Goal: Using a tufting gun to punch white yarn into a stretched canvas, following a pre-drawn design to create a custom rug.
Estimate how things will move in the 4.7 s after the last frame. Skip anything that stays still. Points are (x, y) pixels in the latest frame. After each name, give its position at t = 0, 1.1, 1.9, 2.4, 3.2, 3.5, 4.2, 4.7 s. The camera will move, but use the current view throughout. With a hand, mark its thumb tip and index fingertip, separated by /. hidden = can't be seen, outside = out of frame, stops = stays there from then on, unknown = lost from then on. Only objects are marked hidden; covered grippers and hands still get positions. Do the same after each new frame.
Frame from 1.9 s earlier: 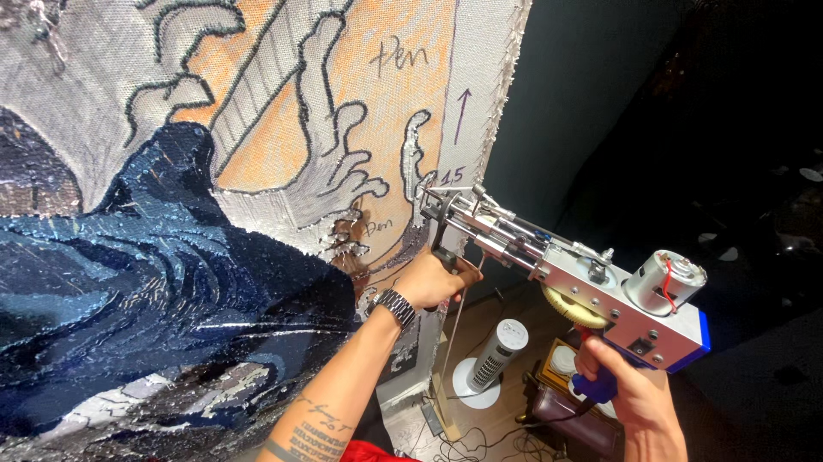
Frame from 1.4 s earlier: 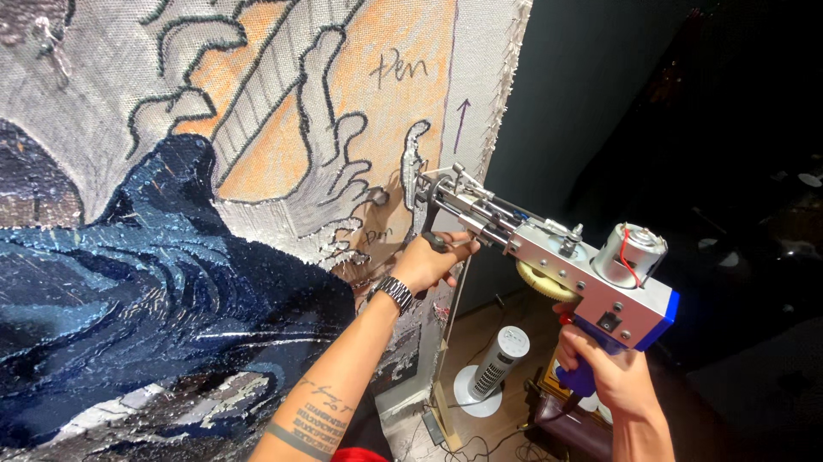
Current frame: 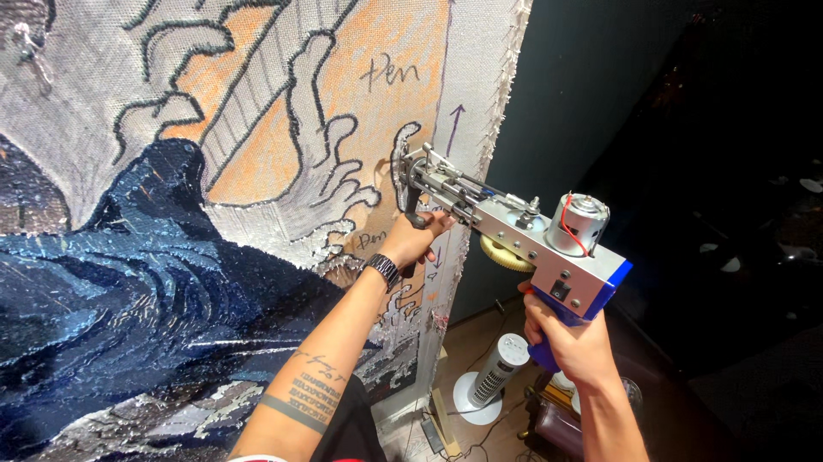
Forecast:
silver and blue tufting gun: (525, 239) (575, 260) (556, 252) (533, 237) (543, 236) (577, 258) (539, 285) (527, 288)
left hand: (452, 217)/(446, 218) (483, 249)/(482, 256) (475, 255)/(465, 265) (470, 235)/(471, 230) (460, 228)/(472, 227) (470, 244)/(483, 249) (469, 279)/(472, 276) (462, 287)/(463, 284)
right hand: (530, 298)/(529, 286) (579, 321)/(587, 322) (567, 316)/(566, 312) (544, 292)/(537, 277) (559, 296)/(570, 323) (584, 314)/(593, 312) (556, 340)/(556, 341) (544, 343)/(548, 342)

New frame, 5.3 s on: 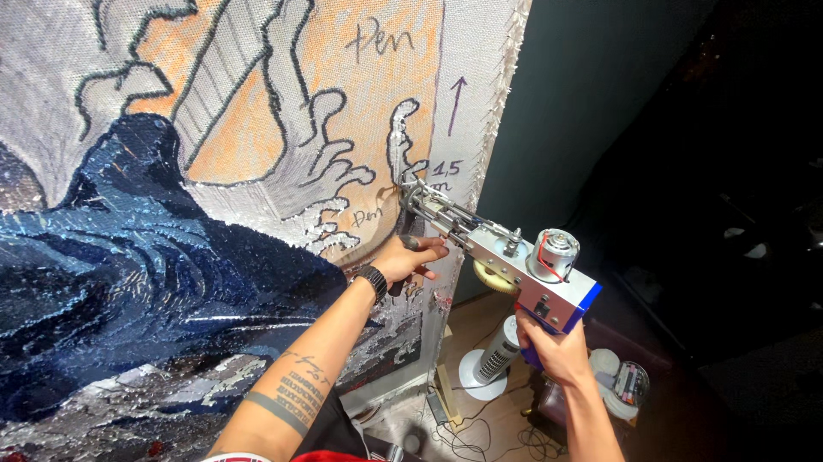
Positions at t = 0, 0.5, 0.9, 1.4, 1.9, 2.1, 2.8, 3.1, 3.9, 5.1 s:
silver and blue tufting gun: (507, 261) (508, 257) (512, 255) (516, 247) (521, 240) (524, 235) (533, 232) (546, 244) (578, 261) (530, 265)
left hand: (446, 251)/(446, 244) (442, 245)/(443, 240) (440, 241)/(442, 239) (437, 229)/(441, 227) (438, 221)/(442, 217) (439, 216)/(440, 208) (455, 215)/(454, 203) (464, 229)/(452, 204) (471, 245)/(482, 252) (462, 261)/(465, 258)
right hand: (521, 315)/(523, 314) (520, 311)/(513, 303) (525, 306)/(519, 300) (527, 300)/(519, 293) (532, 294)/(523, 286) (529, 286)/(535, 315) (540, 283)/(545, 310) (555, 299)/(559, 326) (583, 319)/(587, 312) (543, 318)/(532, 307)

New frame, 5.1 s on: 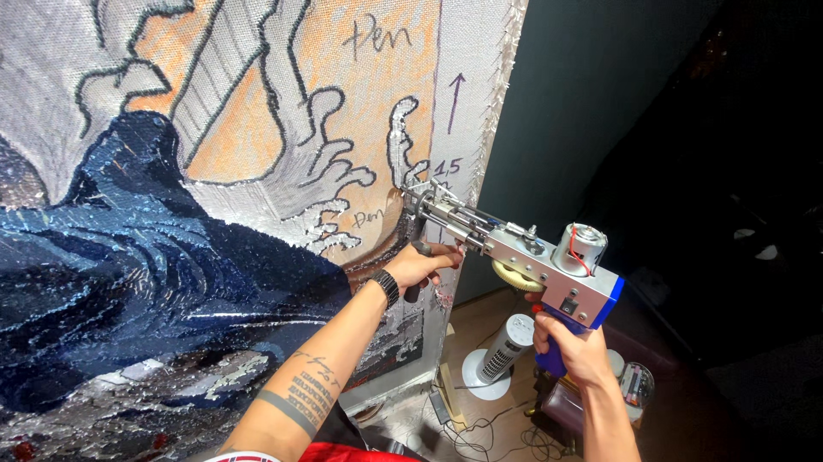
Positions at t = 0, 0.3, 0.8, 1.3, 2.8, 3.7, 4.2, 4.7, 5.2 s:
silver and blue tufting gun: (527, 262) (518, 255) (519, 245) (522, 232) (562, 250) (527, 236) (530, 225) (542, 234) (574, 249)
left hand: (459, 257)/(463, 255) (451, 248)/(450, 239) (448, 232)/(446, 223) (448, 219)/(446, 213) (469, 239)/(475, 244) (459, 224)/(458, 219) (456, 211)/(453, 197) (463, 220)/(460, 202) (472, 239)/(480, 242)
right hand: (539, 314)/(529, 303) (528, 306)/(519, 298) (529, 296)/(520, 292) (531, 287)/(522, 281) (572, 309)/(568, 297) (537, 296)/(534, 310) (535, 281)/(537, 307) (548, 295)/(551, 322) (578, 308)/(565, 290)

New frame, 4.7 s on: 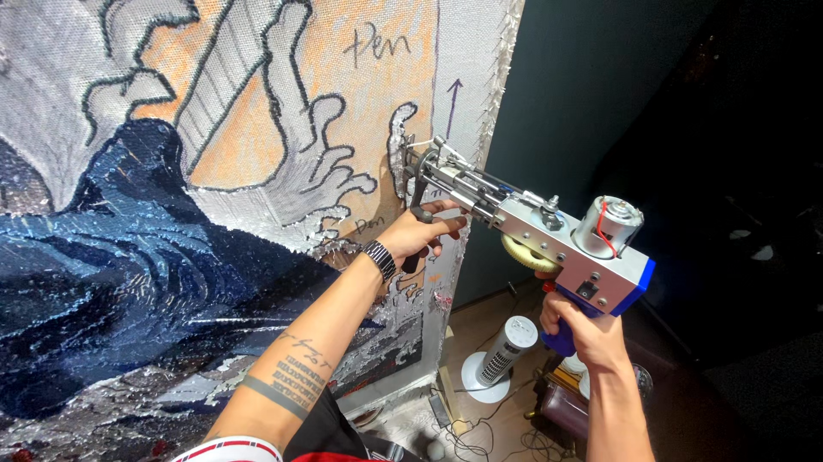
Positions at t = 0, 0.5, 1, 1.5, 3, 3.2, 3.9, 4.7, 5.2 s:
silver and blue tufting gun: (540, 237) (572, 251) (549, 244) (528, 230) (555, 252) (554, 247) (528, 227) (557, 242) (562, 251)
left hand: (462, 224)/(459, 206) (471, 242)/(479, 246) (469, 249)/(468, 242) (458, 227)/(457, 217) (465, 249)/(473, 252) (467, 247)/(472, 248) (457, 220)/(458, 211) (473, 226)/(478, 224) (476, 246)/(479, 242)
right hand: (547, 297)/(550, 323) (577, 310)/(563, 291) (557, 309)/(560, 329) (536, 291)/(537, 311) (567, 312)/(569, 308) (563, 306)/(566, 308) (531, 289)/(527, 298) (564, 307)/(565, 332) (567, 318)/(572, 346)

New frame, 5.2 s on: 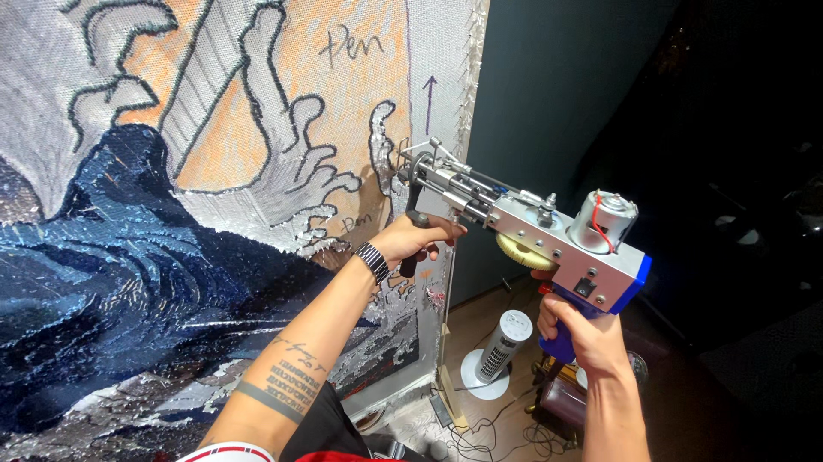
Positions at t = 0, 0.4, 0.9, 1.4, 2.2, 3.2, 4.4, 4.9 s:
silver and blue tufting gun: (536, 235) (522, 227) (505, 220) (512, 215) (537, 236) (505, 220) (547, 256) (519, 266)
left hand: (457, 236)/(460, 232) (454, 229)/(453, 226) (440, 217)/(443, 209) (443, 208)/(445, 200) (461, 242)/(462, 234) (443, 218)/(445, 212) (469, 249)/(476, 246) (460, 257)/(448, 265)
right hand: (542, 297)/(549, 323) (528, 288)/(532, 309) (511, 277)/(509, 285) (520, 275)/(520, 285) (543, 298)/(548, 322) (512, 280)/(507, 286) (557, 317)/(551, 306) (536, 319)/(537, 322)

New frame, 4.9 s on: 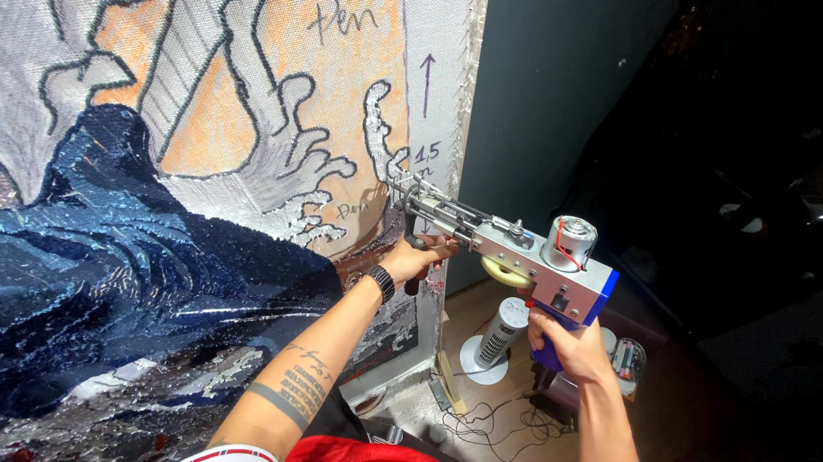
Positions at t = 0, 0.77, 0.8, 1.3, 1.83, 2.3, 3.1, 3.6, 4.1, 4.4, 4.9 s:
silver and blue tufting gun: (517, 257) (495, 246) (495, 246) (494, 237) (496, 225) (502, 219) (531, 256) (508, 253) (491, 248) (479, 253) (487, 251)
left hand: (456, 247)/(444, 255) (441, 237)/(438, 232) (440, 237)/(437, 231) (433, 225)/(431, 220) (431, 210)/(432, 208) (433, 210)/(433, 200) (454, 249)/(456, 252) (443, 254)/(450, 253) (436, 242)/(437, 240) (429, 234)/(433, 237) (419, 236)/(414, 249)
right hand: (534, 312)/(534, 315) (505, 294)/(513, 322) (503, 294)/(512, 323) (498, 282)/(504, 313) (502, 272)/(509, 304) (510, 271)/(513, 293) (543, 310)/(544, 317) (524, 305)/(526, 309) (501, 295)/(506, 321) (495, 305)/(500, 287) (486, 300)/(475, 292)

